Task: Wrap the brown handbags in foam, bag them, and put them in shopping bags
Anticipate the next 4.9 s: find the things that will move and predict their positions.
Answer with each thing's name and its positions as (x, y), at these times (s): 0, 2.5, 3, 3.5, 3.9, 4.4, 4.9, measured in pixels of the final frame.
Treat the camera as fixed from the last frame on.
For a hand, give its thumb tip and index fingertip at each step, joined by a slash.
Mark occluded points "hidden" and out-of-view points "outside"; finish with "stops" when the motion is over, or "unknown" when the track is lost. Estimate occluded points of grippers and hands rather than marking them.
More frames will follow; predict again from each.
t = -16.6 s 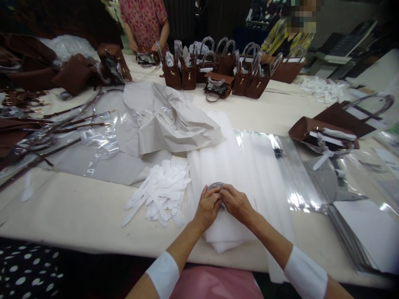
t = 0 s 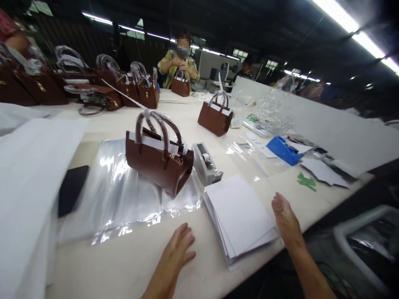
right hand: (275, 202)/(277, 195) (205, 157)/(213, 154) (153, 121)/(165, 123) (144, 168)/(159, 152) (155, 163)/(166, 150) (154, 156)/(166, 148) (92, 175)/(86, 172)

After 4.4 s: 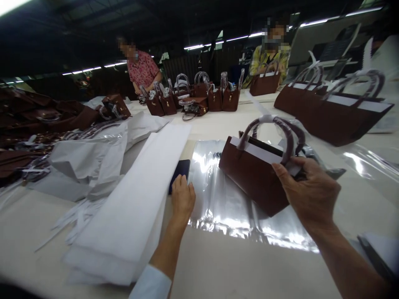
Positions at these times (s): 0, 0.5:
left hand: (190, 185)/(186, 177) (200, 188)/(196, 183)
right hand: (276, 166)/(289, 157) (204, 169)/(199, 166)

